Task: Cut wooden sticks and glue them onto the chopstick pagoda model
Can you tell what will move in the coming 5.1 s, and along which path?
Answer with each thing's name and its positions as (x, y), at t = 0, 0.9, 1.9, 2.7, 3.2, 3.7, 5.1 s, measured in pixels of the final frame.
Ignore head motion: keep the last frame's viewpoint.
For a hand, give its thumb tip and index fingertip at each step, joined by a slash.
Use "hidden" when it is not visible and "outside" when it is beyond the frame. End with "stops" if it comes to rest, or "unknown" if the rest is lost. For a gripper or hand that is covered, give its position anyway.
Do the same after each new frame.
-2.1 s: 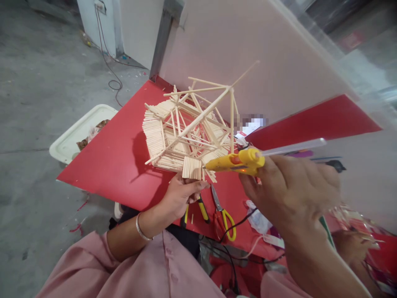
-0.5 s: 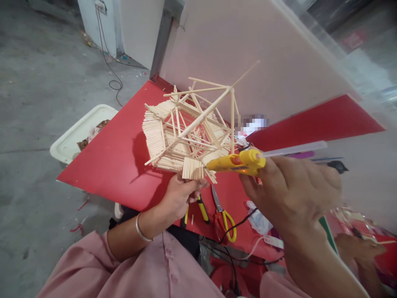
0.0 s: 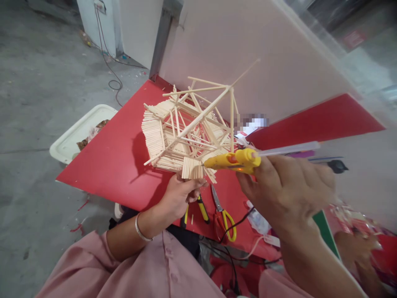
yellow hot glue gun: (238, 161) (240, 162) (245, 165) (240, 169) (238, 170) (238, 172) (248, 169)
left hand: (207, 179)/(198, 179) (204, 179)/(197, 179) (207, 184)/(201, 187) (206, 182)/(199, 187) (209, 183)/(200, 189) (210, 185)/(200, 189) (210, 189)/(205, 186)
right hand: (241, 166)/(250, 160) (243, 166)/(252, 162) (243, 168)/(257, 165) (239, 172)/(252, 168) (239, 173)/(250, 169) (240, 176)/(245, 171) (241, 174)/(257, 171)

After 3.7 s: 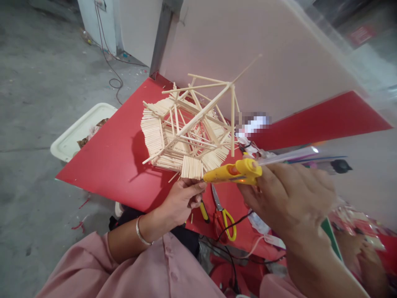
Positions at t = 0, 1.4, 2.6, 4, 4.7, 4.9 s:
yellow hot glue gun: (238, 171) (248, 169) (250, 169) (244, 165) stops
right hand: (241, 176)/(245, 171) (242, 174)/(258, 170) (243, 174)/(261, 170) (239, 171)/(255, 167) stops

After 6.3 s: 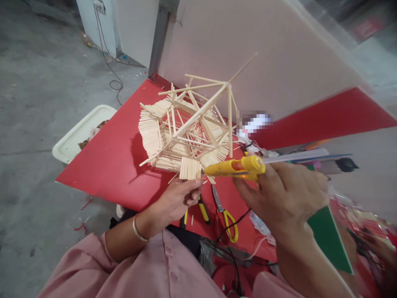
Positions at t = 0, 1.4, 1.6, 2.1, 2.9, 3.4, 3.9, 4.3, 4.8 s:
yellow hot glue gun: (240, 167) (266, 210) (243, 198) (244, 195) stops
short wooden stick piece: hidden hidden hidden hidden (205, 181) (210, 192) (207, 202) (206, 181) hidden
left hand: (204, 180)/(198, 185) (196, 195)/(189, 194) (198, 200)/(190, 202) (205, 195)/(195, 198) (202, 186)/(194, 191) (212, 195)/(202, 193) (209, 198)/(199, 203) (205, 196)/(197, 199) (201, 190)/(193, 189)
right hand: (240, 174)/(250, 165) (251, 221)/(263, 213) (240, 204)/(239, 202) (228, 197)/(223, 195) (209, 182)/(207, 180) (216, 194)/(209, 195) (212, 208)/(208, 206) (211, 183)/(209, 185) (211, 166)/(208, 166)

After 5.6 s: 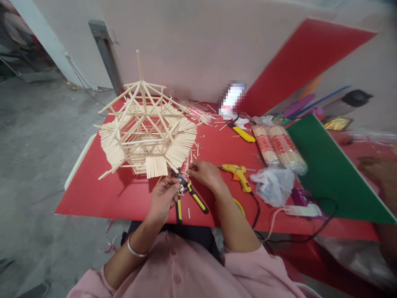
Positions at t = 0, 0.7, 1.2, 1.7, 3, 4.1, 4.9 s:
thin wooden stick: hidden hidden (197, 150) (202, 145) (186, 198) (184, 199) (177, 185)
left hand: (182, 183)/(177, 183) (190, 179)/(184, 170) (193, 178)/(188, 170) (193, 176)/(189, 172) (177, 191)/(182, 191) (176, 195)/(177, 197) (177, 189)/(180, 190)
right hand: (190, 171)/(190, 170) (191, 162)/(190, 163) (202, 149)/(202, 148) (202, 149)/(201, 152) (197, 204)/(191, 199) (197, 203)/(193, 202) (179, 200)/(177, 212)

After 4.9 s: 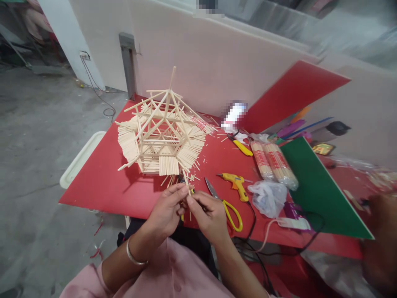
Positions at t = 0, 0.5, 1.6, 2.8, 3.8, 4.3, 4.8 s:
black and yellow cutting pliers: (188, 187) (188, 187) (188, 187) (188, 187) (188, 187) (187, 190) (213, 199)
thin wooden stick: (187, 184) (183, 177) (182, 178) (182, 177) (181, 178) (185, 191) (200, 190)
left hand: (188, 186)/(189, 189) (185, 179)/(186, 184) (181, 177)/(184, 180) (181, 176)/(184, 180) (182, 179)/(183, 182) (187, 195)/(185, 195) (200, 198)/(197, 198)
right hand: (189, 197)/(186, 208) (184, 192)/(181, 201) (182, 192)/(178, 201) (181, 191)/(178, 200) (181, 192)/(179, 203) (183, 206)/(192, 190) (210, 205)/(201, 200)

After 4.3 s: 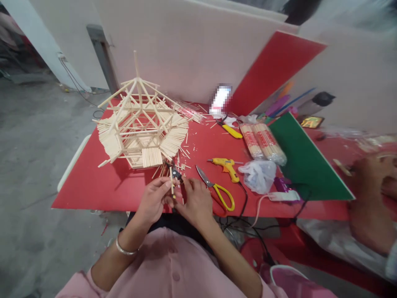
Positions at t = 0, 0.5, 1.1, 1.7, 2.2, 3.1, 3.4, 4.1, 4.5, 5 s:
black and yellow cutting pliers: (178, 180) (202, 185) (202, 200) (200, 198) (198, 197) (197, 200) (200, 202) (201, 195) (205, 193) (183, 180)
thin wooden stick: (172, 180) (185, 177) (195, 175) (186, 180) (190, 185) (190, 187) (187, 184) hidden hidden hidden
left hand: (173, 183)/(173, 184) (184, 184)/(183, 185) (198, 183)/(193, 188) (188, 182)/(194, 186) (191, 186)/(190, 197) (197, 192)/(192, 195) (193, 188)/(186, 196) (189, 178)/(180, 155) (178, 178)/(176, 177) (176, 184)/(177, 179)
right hand: (176, 195)/(184, 179) (199, 191)/(192, 187) (205, 221)/(199, 184) (204, 216)/(199, 182) (202, 220)/(195, 186) (202, 221)/(194, 189) (207, 227)/(193, 190) (217, 216)/(189, 201) (201, 208)/(194, 187) (197, 187)/(200, 178)

